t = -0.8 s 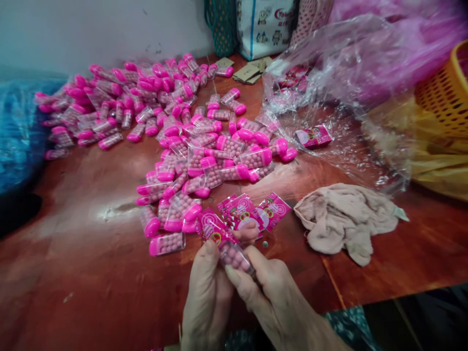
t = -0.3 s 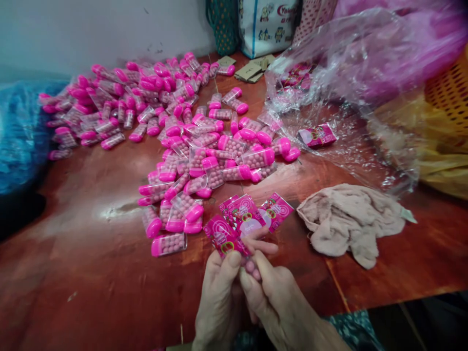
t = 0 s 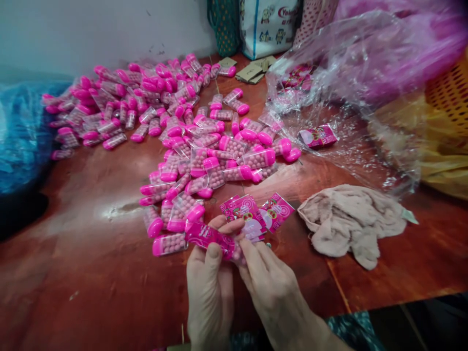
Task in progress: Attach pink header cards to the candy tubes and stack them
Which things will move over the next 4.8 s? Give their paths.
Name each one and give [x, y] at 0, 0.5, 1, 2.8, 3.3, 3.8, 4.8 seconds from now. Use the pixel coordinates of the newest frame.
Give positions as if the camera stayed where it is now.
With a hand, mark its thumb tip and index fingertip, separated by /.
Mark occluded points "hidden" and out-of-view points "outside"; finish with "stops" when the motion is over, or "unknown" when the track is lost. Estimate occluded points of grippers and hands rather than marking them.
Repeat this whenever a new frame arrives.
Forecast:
clear candy tube with pink cap: [230, 250] [243, 243] [246, 242] [241, 249] [240, 259] [239, 268] [225, 268]
pink printed header card sleeve: [211, 239] [230, 221] [231, 229] [228, 242] [233, 250] [237, 266] [225, 268]
left hand: [212, 238]/[219, 217] [226, 236]/[243, 233] [254, 256]/[254, 242] unknown
right hand: [241, 259]/[235, 246] [238, 258]/[238, 276] [252, 250]/[250, 273] [244, 263]/[242, 283] [236, 277]/[227, 279] [243, 297]/[232, 292] [231, 293]/[234, 271]

